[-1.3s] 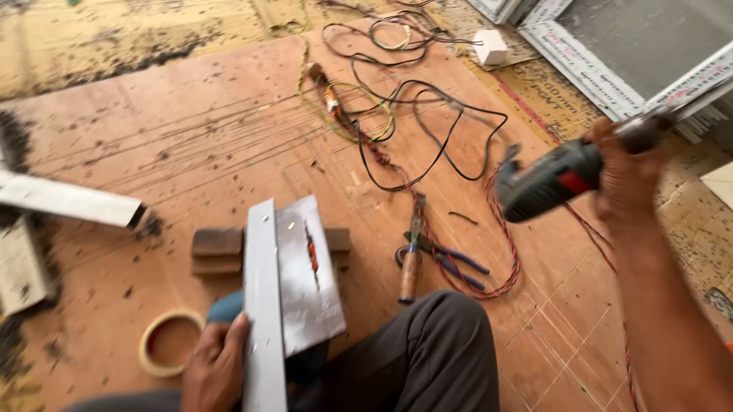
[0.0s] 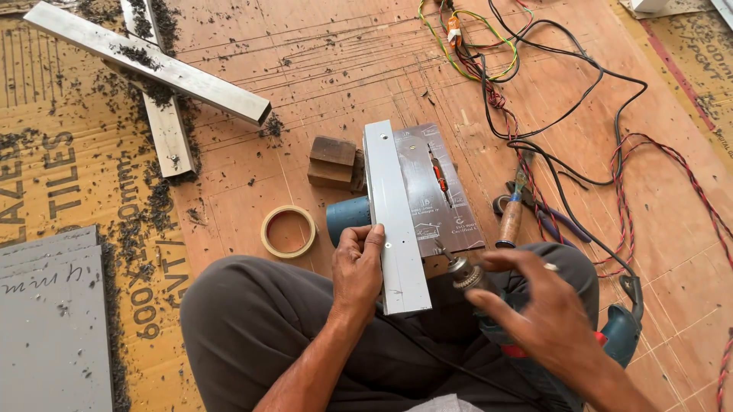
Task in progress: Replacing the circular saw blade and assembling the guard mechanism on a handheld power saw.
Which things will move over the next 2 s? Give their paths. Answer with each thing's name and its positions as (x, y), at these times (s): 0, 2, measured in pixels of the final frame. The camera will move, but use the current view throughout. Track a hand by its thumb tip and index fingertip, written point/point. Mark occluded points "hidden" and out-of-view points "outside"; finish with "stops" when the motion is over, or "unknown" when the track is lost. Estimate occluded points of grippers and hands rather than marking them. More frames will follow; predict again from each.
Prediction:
dark green Bosch electric drill: (538, 326) (553, 64)
handheld circular saw: (429, 195) (445, 189)
long grey guide strip: (395, 217) (413, 207)
left hand: (378, 224)/(381, 232) (395, 217)/(399, 225)
right hand: (470, 297)/(497, 258) (616, 67)/(616, 40)

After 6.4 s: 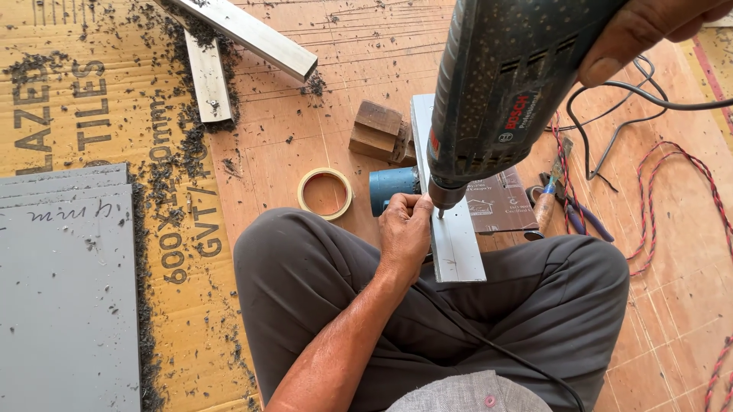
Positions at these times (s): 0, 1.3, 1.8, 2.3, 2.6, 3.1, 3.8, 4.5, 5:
handheld circular saw: (487, 200) (487, 185) (488, 163) (484, 157) stops
long grey guide strip: (450, 212) (455, 197) (457, 179) stops
small metal screw: (441, 216) (441, 216) hidden hidden hidden (421, 170) (423, 162) stops
left hand: (428, 193)/(429, 205) (418, 187)/(414, 179) (455, 187)/(444, 190) (430, 175)/(418, 194) (433, 176)/(420, 193) (439, 176)/(425, 191) (444, 177)/(430, 190) stops

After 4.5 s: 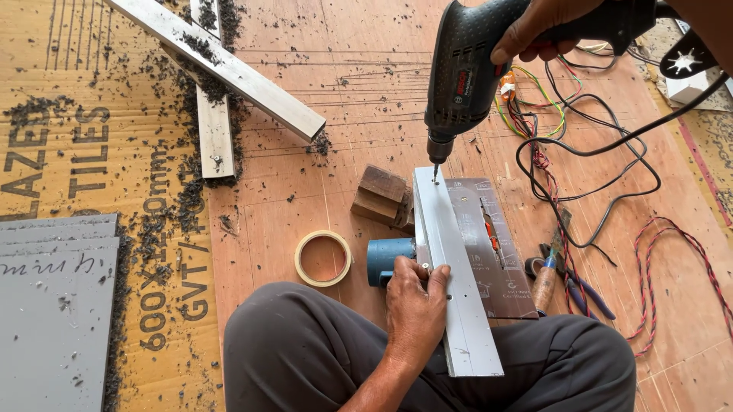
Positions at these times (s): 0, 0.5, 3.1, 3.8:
handheld circular saw: (481, 248) (485, 249) (530, 302) (530, 302)
long grey guide strip: (455, 271) (459, 272) (496, 280) (496, 280)
small metal screw: (423, 267) (426, 266) hidden (382, 230)
left hand: (445, 267)/(429, 277) (446, 265)/(429, 276) (359, 226)/(348, 232) (385, 198)/(383, 205)

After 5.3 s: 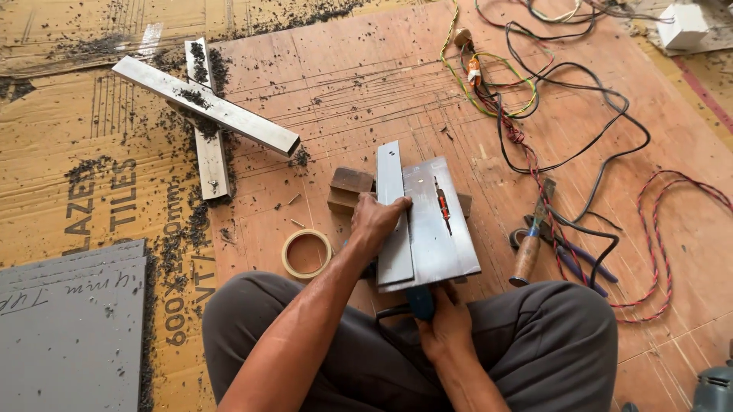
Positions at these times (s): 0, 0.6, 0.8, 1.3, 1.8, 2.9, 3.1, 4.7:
handheld circular saw: (433, 229) (428, 231) (423, 234) (423, 230) (415, 236) (408, 226) stops
long grey guide strip: (393, 214) (372, 210) (356, 208) (292, 160) (273, 171) (265, 173) stops
blue-handled pliers: (565, 250) (565, 250) (565, 250) (565, 250) (565, 250) (543, 232) (542, 239) hidden
left hand: (410, 200)/(377, 201) (369, 186)/(371, 200) (361, 197)/(342, 201) (269, 154)/(279, 157) (290, 149)/(274, 140) (361, 154)/(342, 142) (364, 156)/(344, 143) (388, 205)/(390, 173)
right hand: (437, 286)/(436, 275) (441, 269)/(465, 253) (437, 269)/(465, 252) (436, 274)/(465, 257) (435, 273)/(459, 252) (540, 263)/(546, 254) (531, 263)/(559, 245) (639, 163)/(612, 165)

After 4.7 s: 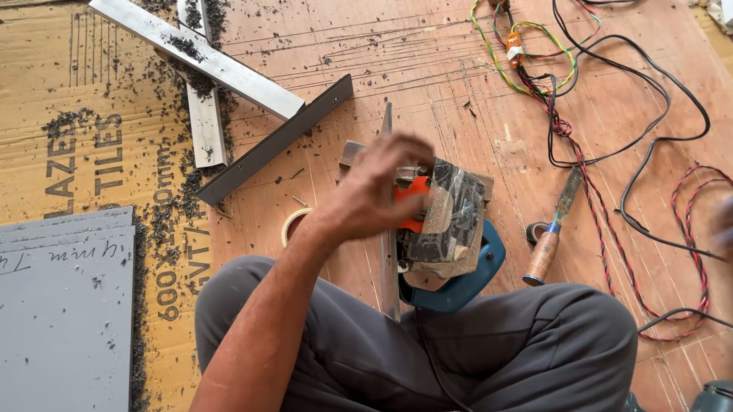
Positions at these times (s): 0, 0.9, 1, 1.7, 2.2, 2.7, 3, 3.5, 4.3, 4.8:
blue-handled pliers: hidden (458, 210) (457, 210) (454, 213) (465, 214) (460, 217) (457, 218) (453, 222) (453, 230) (456, 229)
wooden-handled chisel: (550, 235) (550, 235) (550, 235) (542, 272) (534, 304) (520, 359) (341, 392) (440, 76) (501, 59) (493, 103)
left hand: (423, 204)/(429, 166) (390, 142)/(385, 142) (391, 142)/(385, 142) (573, 329)/(569, 318) (564, 258)/(561, 237) outside/(519, 387) outside/(349, 372) outside (544, 84)/(515, 45) (514, 139)/(481, 120)
right hand: (732, 185)/(692, 180) (499, 220)/(482, 172) (505, 214)/(482, 173) (488, 229)/(475, 184) (497, 228)/(481, 187) (494, 241)/(483, 191) (496, 252)/(480, 192) (485, 249)/(476, 194) (478, 270)/(478, 206) (480, 272)/(479, 205)

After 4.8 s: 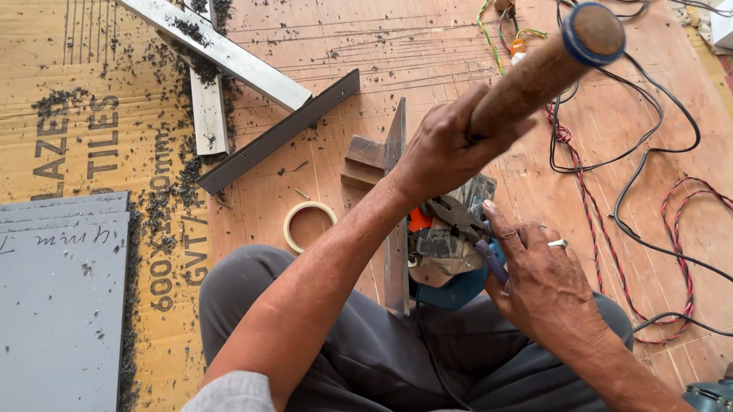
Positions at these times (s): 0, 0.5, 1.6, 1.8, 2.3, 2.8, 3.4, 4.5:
blue-handled pliers: (465, 225) (462, 225) (459, 196) (462, 198) (463, 201) (464, 204) (463, 240) (519, 174)
wooden-handled chisel: (504, 103) (473, 104) (480, 103) (496, 112) (477, 106) (496, 114) (471, 110) (470, 94)
left hand: (531, 137)/(499, 118) (487, 130)/(486, 107) (478, 131)/(481, 109) (484, 142)/(482, 117) (471, 128)/(474, 104) (478, 136)/(466, 124) (469, 126)/(476, 105) (486, 119)/(485, 113)
right hand: (489, 269)/(489, 202) (476, 288)/(484, 196) (491, 197)/(464, 163) (500, 197)/(492, 159) (500, 198)/(499, 168) (493, 211)/(497, 172) (485, 300)/(517, 248) (524, 191)/(523, 196)

